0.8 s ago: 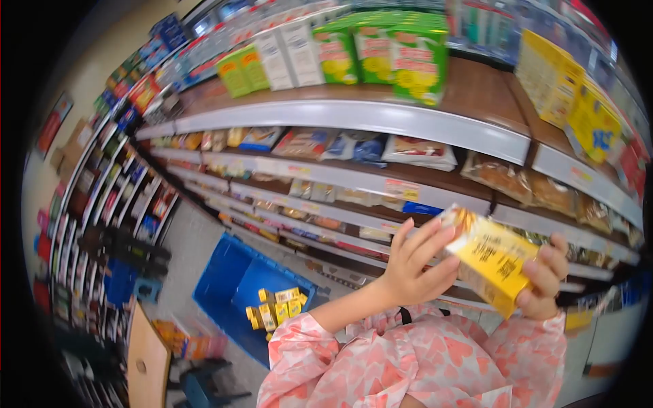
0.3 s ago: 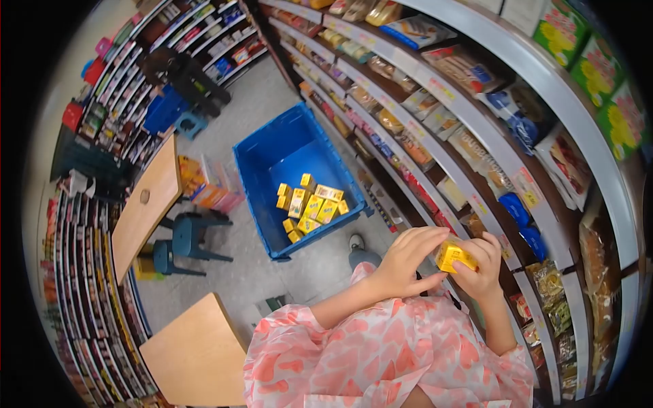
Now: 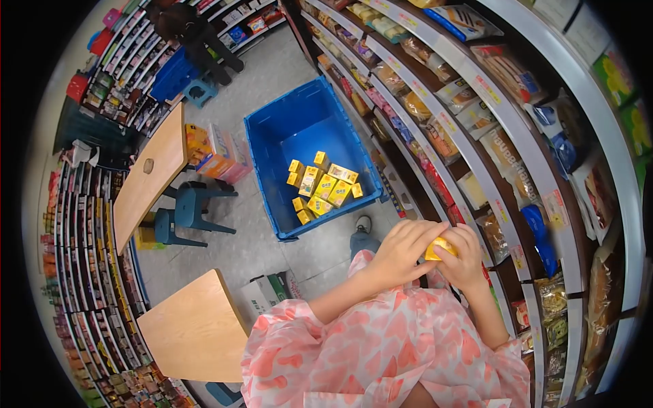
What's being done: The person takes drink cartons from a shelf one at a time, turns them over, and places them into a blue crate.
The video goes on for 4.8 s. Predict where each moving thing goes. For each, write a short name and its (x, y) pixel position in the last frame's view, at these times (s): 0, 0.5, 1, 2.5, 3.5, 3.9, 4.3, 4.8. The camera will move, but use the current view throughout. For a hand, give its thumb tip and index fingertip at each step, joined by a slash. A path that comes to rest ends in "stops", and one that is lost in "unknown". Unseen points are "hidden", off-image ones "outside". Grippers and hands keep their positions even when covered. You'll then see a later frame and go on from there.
yellow drink carton: (440, 248) (373, 198) (322, 150) (347, 156) stops
left hand: (434, 260)/(444, 223) (377, 210)/(382, 176) (326, 163)/(328, 147) (341, 160)/(347, 155) (351, 125)/(354, 118) (523, 191)/(537, 193) unknown
right hand: (432, 254)/(428, 248) (379, 215)/(371, 191) (357, 187)/(358, 164) (372, 195)/(375, 188) (396, 204)/(397, 192) (505, 260)/(508, 251) unknown

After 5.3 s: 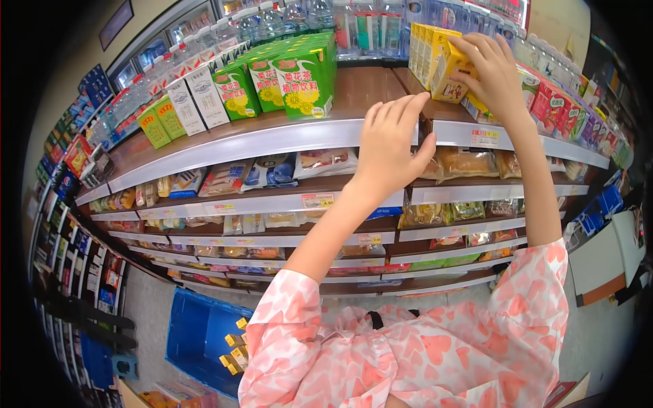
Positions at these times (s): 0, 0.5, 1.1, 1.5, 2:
yellow drink carton: (454, 71) (453, 110) (380, 243) (317, 299) (271, 317)
left hand: (429, 136)/(425, 96) (420, 146)/(412, 93) (360, 258)/(349, 235) (313, 313)/(290, 289) (272, 325)/(249, 314)
right hand: (458, 71)/(452, 36) (462, 119)/(456, 107) (384, 272)/(379, 295) (315, 303)/(300, 312) (268, 320)/(250, 325)

